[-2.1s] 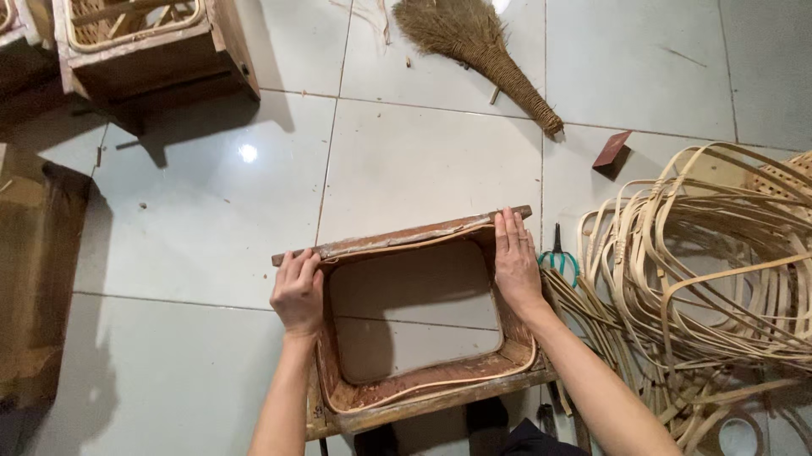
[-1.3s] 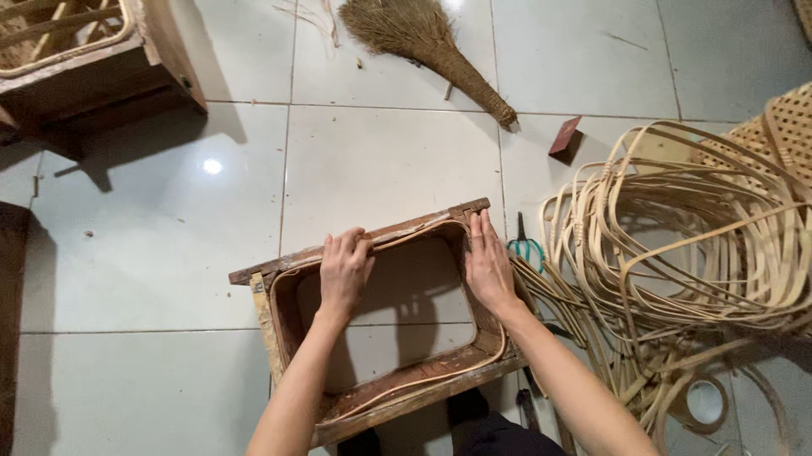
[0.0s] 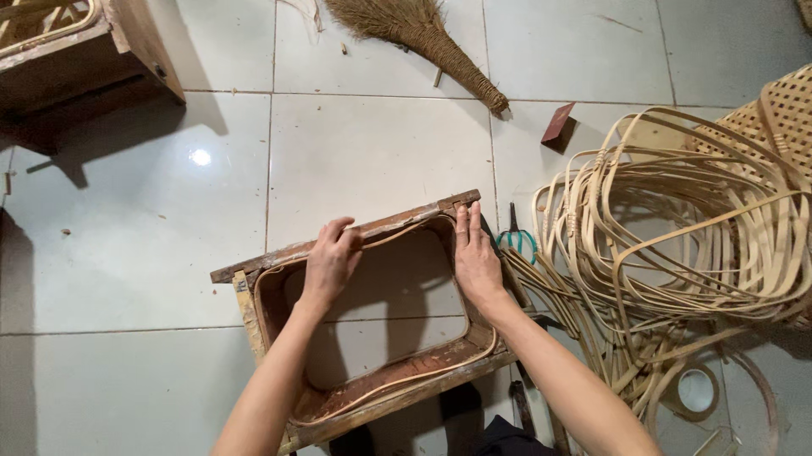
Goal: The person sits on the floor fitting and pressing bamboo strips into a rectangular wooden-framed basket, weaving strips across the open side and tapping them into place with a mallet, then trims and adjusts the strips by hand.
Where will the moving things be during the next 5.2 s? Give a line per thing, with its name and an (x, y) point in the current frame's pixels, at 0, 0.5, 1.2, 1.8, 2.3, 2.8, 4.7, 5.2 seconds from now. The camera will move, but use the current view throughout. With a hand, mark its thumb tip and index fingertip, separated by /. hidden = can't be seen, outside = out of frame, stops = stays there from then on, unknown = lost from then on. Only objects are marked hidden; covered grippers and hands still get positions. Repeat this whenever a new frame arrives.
reddish bamboo rim hoop: (376, 319) (356, 335) (361, 331) (366, 330) (365, 327) (329, 328) hidden (314, 314)
left hand: (361, 252)/(357, 234) (390, 237)/(358, 223) (236, 288)/(216, 264) (235, 288)/(233, 279) (231, 288)/(227, 272) (366, 428)/(358, 394) unknown
right hand: (472, 250)/(467, 206) (451, 259)/(462, 209) (330, 261)/(318, 226) (340, 259)/(310, 254) (325, 253)/(324, 218) (451, 383)/(445, 355) outside outside

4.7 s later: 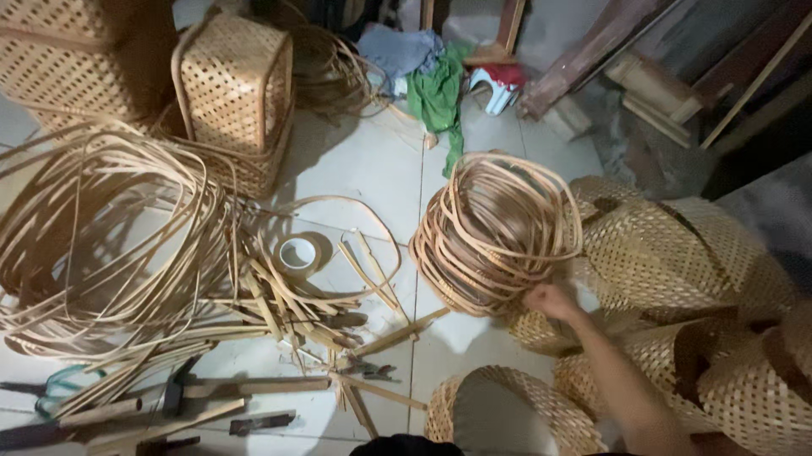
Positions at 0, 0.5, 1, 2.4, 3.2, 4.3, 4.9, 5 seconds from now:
woven bamboo lattice sleeve: (558, 323) (517, 365) (270, 229) outside outside outside outside outside
right hand: (528, 304)/(528, 285) (539, 325)/(532, 313) (257, 127)/(230, 112) outside outside outside outside outside

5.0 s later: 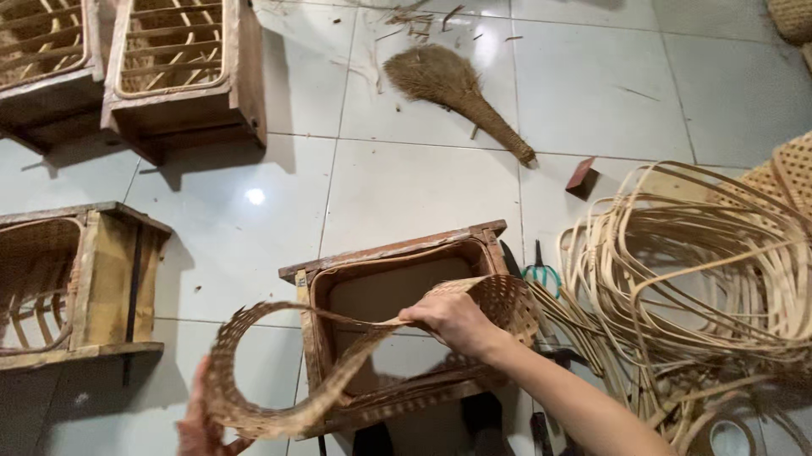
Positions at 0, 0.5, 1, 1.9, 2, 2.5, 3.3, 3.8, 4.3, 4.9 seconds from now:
woven bamboo lattice sleeve: (370, 348) (412, 333) (413, 337) (413, 338) (415, 334) (419, 328) (409, 334) (412, 327) stops
left hand: (211, 378)/(211, 348) (304, 362)/(291, 323) (330, 334)/(316, 325) (383, 350)/(367, 303) (390, 333)/(385, 302) (387, 326)/(393, 311) (404, 344)/(404, 311) (404, 340)/(402, 325) (320, 293)/(308, 263) (362, 372)/(361, 317)
right hand: (410, 317)/(400, 317) (437, 307)/(420, 304) (425, 312)/(420, 312) (406, 320)/(405, 318) (405, 320)/(405, 318) (512, 309)/(516, 287) (488, 320)/(485, 298) (459, 316)/(434, 286) (402, 302)/(396, 296) (419, 321)/(411, 301)

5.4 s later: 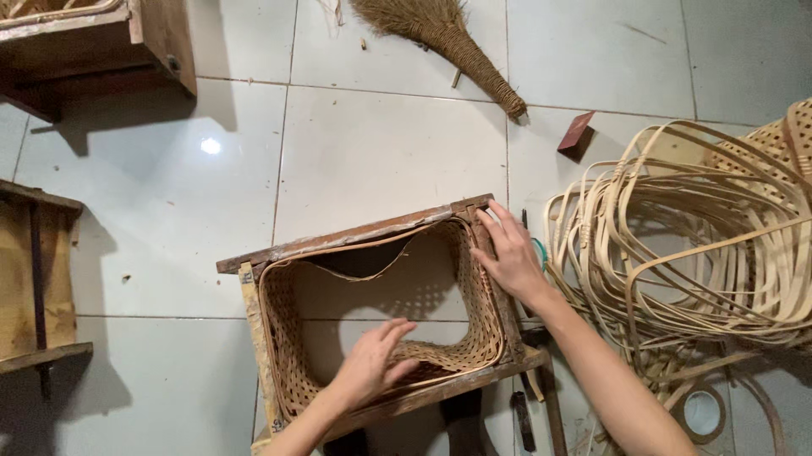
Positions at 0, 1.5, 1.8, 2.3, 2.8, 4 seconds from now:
left hand: (414, 365)/(411, 325) (418, 419)/(420, 379) (388, 321)/(382, 309) (407, 387)/(411, 357) (411, 374)/(429, 360) (387, 270)/(373, 214)
right hand: (471, 252)/(480, 208) (405, 395)/(375, 384) (387, 341)/(380, 336) (442, 366)/(430, 346) (505, 388)/(481, 343) (332, 429)/(333, 375)

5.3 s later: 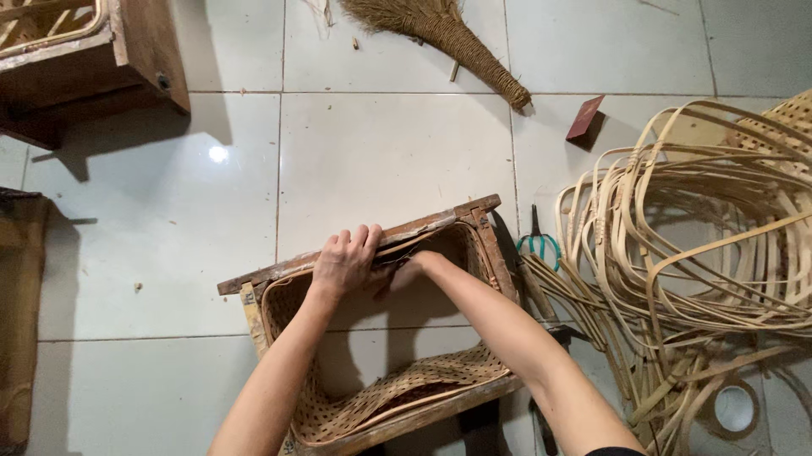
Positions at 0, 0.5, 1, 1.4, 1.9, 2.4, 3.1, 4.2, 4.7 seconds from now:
pale bamboo rim hoop: hidden hidden hidden hidden hidden hidden hidden (490, 289) (419, 297)
left hand: (384, 255)/(371, 226) (383, 251)/(372, 226) (382, 256)/(372, 226) (383, 248)/(372, 228) (380, 251)/(373, 228) (427, 437)/(415, 366) (403, 435)/(408, 392) (460, 344)/(489, 288) (448, 378)/(451, 361)
right hand: (374, 302)/(369, 286) (378, 305)/(374, 300) (397, 285)/(400, 281) (392, 267)/(394, 272) (350, 274)/(357, 268) (408, 395)/(394, 390) (426, 380)/(414, 350) (500, 399)/(498, 392) (613, 205)/(553, 178)

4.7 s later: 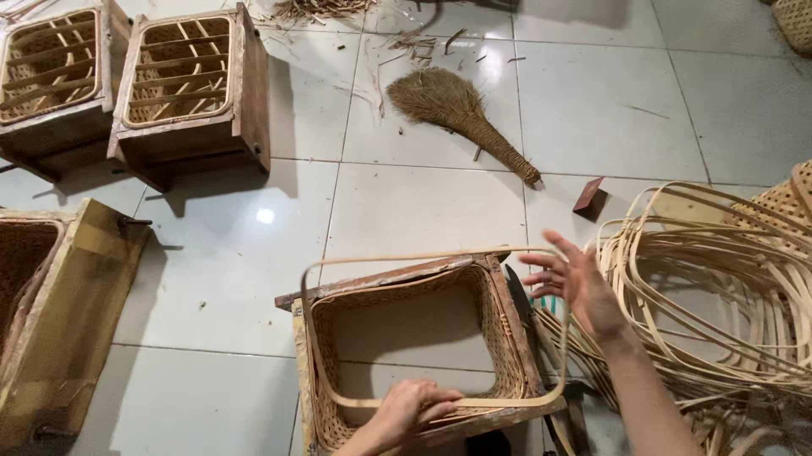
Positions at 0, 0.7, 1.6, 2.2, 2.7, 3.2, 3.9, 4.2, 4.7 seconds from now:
pale bamboo rim hoop: (435, 329) (422, 348) (414, 354) (412, 357) (410, 365) (411, 366) (408, 373) stops
left hand: (456, 404)/(461, 391) (447, 413)/(450, 408) (435, 416)/(436, 409) (436, 416)/(438, 412) (407, 354)/(407, 336) (390, 337)/(383, 326) (397, 319)/(392, 327) (399, 322)/(392, 331) (387, 317)/(387, 325)
right hand: (590, 252)/(548, 233) (450, 281)/(462, 279) (467, 283)/(473, 283) (477, 277)/(480, 275) (504, 324)/(476, 296) (506, 349)/(482, 307) (492, 355)/(483, 333) (491, 356)/(479, 330) (485, 351)/(482, 335)

